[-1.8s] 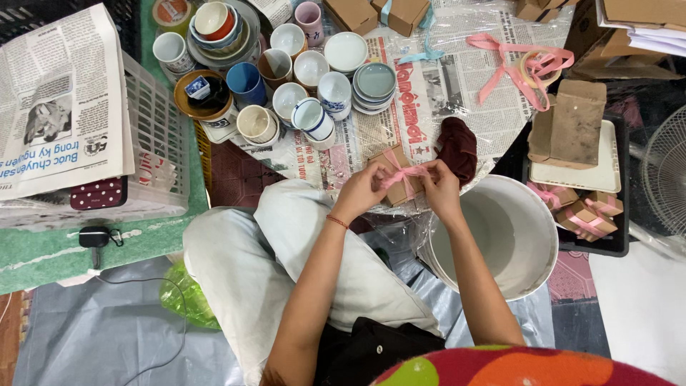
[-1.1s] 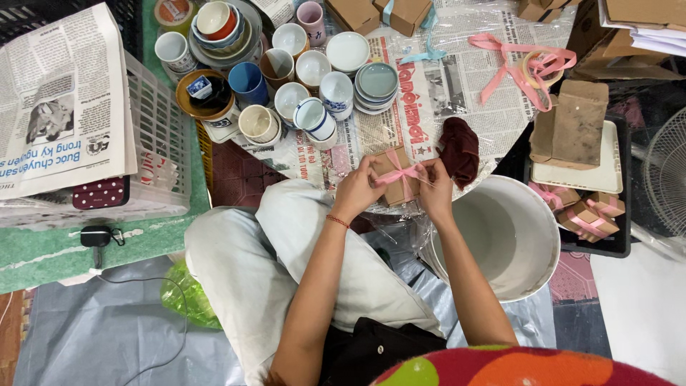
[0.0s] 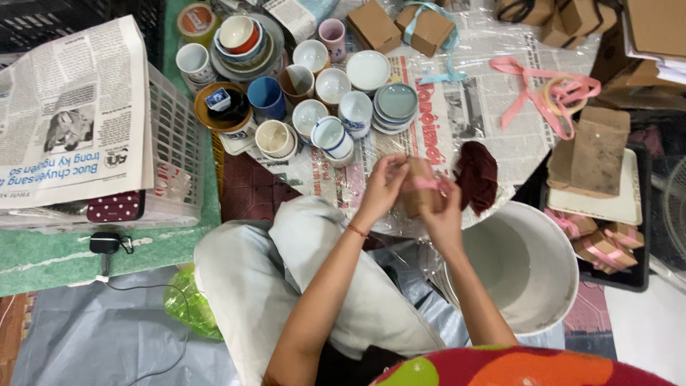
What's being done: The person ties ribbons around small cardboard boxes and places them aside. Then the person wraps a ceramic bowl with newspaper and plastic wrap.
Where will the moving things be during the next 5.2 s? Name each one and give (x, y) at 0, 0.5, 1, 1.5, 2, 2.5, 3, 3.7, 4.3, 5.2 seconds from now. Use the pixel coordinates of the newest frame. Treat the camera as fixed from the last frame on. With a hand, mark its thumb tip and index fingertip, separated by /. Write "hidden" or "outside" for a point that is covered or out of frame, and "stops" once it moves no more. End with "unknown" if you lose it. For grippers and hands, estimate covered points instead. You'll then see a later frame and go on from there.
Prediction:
small cardboard box with pink bow: (420, 187) (419, 47) outside outside outside stops
plain small cardboard box: (374, 27) (374, 27) (374, 27) (374, 27) (369, 21) outside outside stops
long light blue ribbon: (446, 64) (446, 64) (446, 64) (446, 64) (446, 64) (446, 64) (446, 64) (446, 64) (446, 64) outside
left hand: (408, 167)/(404, 157) (397, 45)/(396, 27) outside outside outside outside outside outside outside (362, 2)/outside
right hand: (418, 201)/(443, 175) (422, 47)/(435, 37) outside outside (358, 48)/(385, 12) outside outside outside outside (414, 51)/outside

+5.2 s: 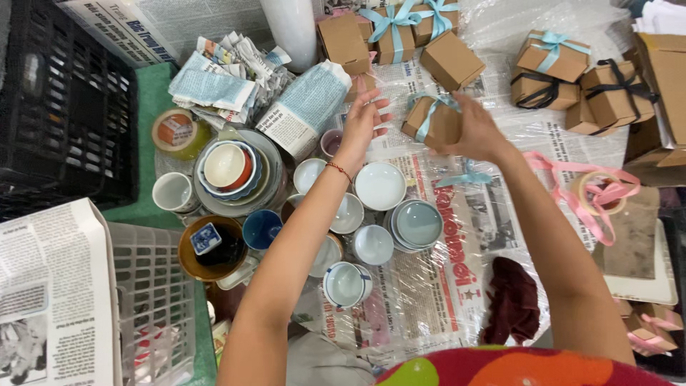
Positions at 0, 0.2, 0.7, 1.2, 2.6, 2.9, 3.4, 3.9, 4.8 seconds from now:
cardboard box with blue ribbon: (433, 122) (421, 111) (478, 85) outside outside outside (465, 378) (447, 346) outside
long light blue ribbon: (427, 116) (420, 109) (511, 76) outside outside outside outside outside hidden
left hand: (375, 106)/(380, 94) (373, 110)/(378, 96) (418, 116)/(385, 86) (445, 276)/(437, 249) (436, 337)/(431, 300) (437, 345)/(438, 308) (438, 327)/(428, 289) (432, 301)/(400, 270) (483, 353)/(497, 334)
right hand: (435, 152)/(458, 96) (417, 133)/(435, 90) (443, 118)/(482, 56) (479, 312)/(509, 287) (502, 351)/(498, 346) (496, 348)/(493, 342) (549, 340)/(548, 338) (542, 363)/(546, 350) outside/(579, 373)

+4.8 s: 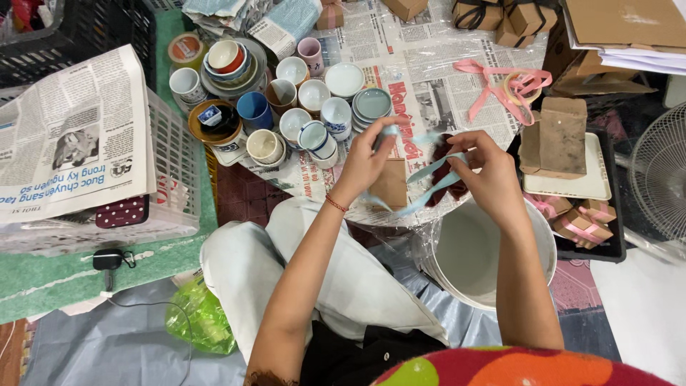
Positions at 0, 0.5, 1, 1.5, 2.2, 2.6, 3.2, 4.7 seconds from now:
cardboard box with blue ribbon: (388, 184) (388, 184) (388, 184) (417, 181) (389, 182) (375, 186) stops
long light blue ribbon: (423, 174) (421, 166) (419, 119) (365, 161) (433, 165) (435, 144) (404, 128) (396, 137)
left hand: (395, 138)/(403, 123) (377, 115)/(402, 122) (378, 96)/(402, 106) (303, 65)/(334, 76) (320, 65)/(348, 76) (354, 87)/(369, 99) (373, 85)/(396, 56) (370, 78)/(366, 57)
right hand: (454, 164)/(455, 142) (457, 138)/(456, 124) (454, 118)/(461, 91) (484, 121)/(498, 105) (496, 111)/(501, 108) (466, 103)/(474, 100) (409, 90)/(409, 91) (425, 74)/(417, 104)

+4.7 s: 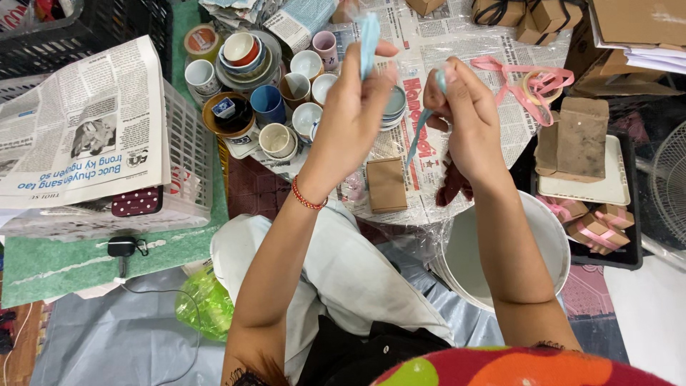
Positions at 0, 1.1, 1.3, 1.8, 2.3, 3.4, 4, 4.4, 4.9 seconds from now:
long light blue ribbon: (416, 134) (422, 148) (389, 187) (378, 188) (366, 211) (383, 202) (385, 200) (385, 189) (385, 186)
left hand: (393, 73)/(390, 51) (409, 106)/(425, 116) (388, 85)/(413, 97) (399, 154)/(406, 141) (397, 151)/(402, 148) (379, 167)/(382, 142) (388, 136)/(386, 133) (384, 174)/(382, 151) (386, 144)/(383, 142)
right hand: (450, 71)/(439, 102) (540, 146)/(534, 145) (509, 182)/(499, 188) (406, 230)/(413, 214) (368, 217)/(379, 215) (394, 195)/(390, 200) (395, 210)/(392, 217) (402, 221)/(402, 225) (398, 220)/(403, 218)

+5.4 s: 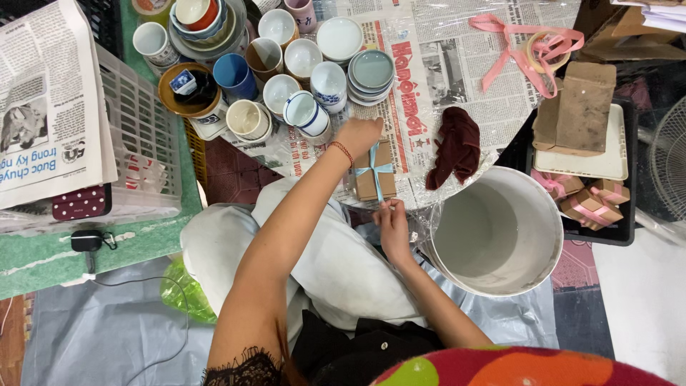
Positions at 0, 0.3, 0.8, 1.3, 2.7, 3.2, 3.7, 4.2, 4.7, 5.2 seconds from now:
cardboard box with blue ribbon: (374, 170) (375, 171) (382, 171) (381, 173) (386, 172) (377, 172) (375, 171) (373, 174) (374, 186) (374, 190)
long light blue ribbon: (374, 169) (375, 171) (382, 173) (375, 174) (387, 173) (378, 172) (377, 171) (374, 170) (389, 181) (388, 188)
left hand: (372, 130)/(373, 126) (372, 135)/(368, 128) (377, 135)/(369, 130) (361, 126)/(360, 128) (362, 196)/(364, 185) (339, 181)/(337, 169) (326, 159)/(331, 153) (365, 135)/(357, 135) (400, 144)/(398, 147) (402, 146)/(400, 145)
right hand: (383, 202)/(383, 208) (383, 203)/(381, 209) (387, 202)/(386, 205) (401, 201)/(400, 196) (401, 174)/(413, 160) (391, 176)/(407, 167) (391, 175)/(407, 167) (395, 178)/(408, 163) (396, 181)/(403, 158) (398, 171)/(398, 156)

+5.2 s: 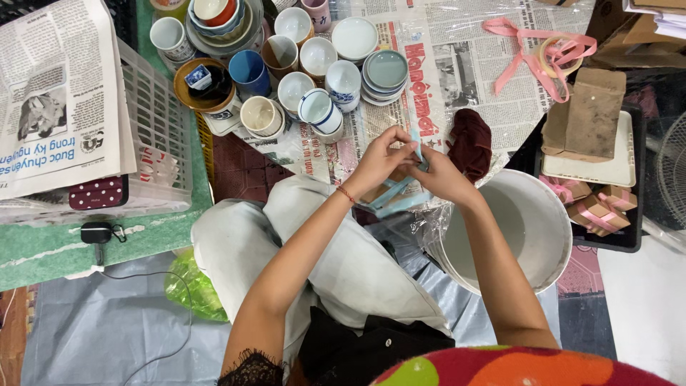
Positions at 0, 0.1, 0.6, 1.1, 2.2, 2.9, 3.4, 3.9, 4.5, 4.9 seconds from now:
cardboard box with blue ribbon: (387, 187) (394, 192) (396, 190) (390, 185) (397, 173) (401, 173) (400, 182) (402, 176) (400, 172) (378, 195)
long light blue ribbon: (398, 187) (399, 189) (402, 184) (386, 146) (371, 153) (394, 159) (391, 150) (393, 162) (388, 172) (370, 182)
left hand: (414, 145)/(411, 144) (399, 144)/(403, 143) (400, 174)/(396, 153) (375, 145)/(387, 141) (393, 152)/(404, 155) (400, 149)/(408, 137) (407, 158)/(412, 140) (405, 161)/(412, 141) (381, 171)/(379, 154) (362, 170)/(360, 148)
right hand: (409, 170)/(409, 155) (407, 167)/(405, 154) (409, 141)/(406, 153) (390, 163)/(404, 149) (404, 147)/(407, 146) (418, 194)/(417, 190) (407, 156)/(417, 140) (413, 163)/(418, 140) (435, 168)/(439, 168) (458, 165)/(464, 166)

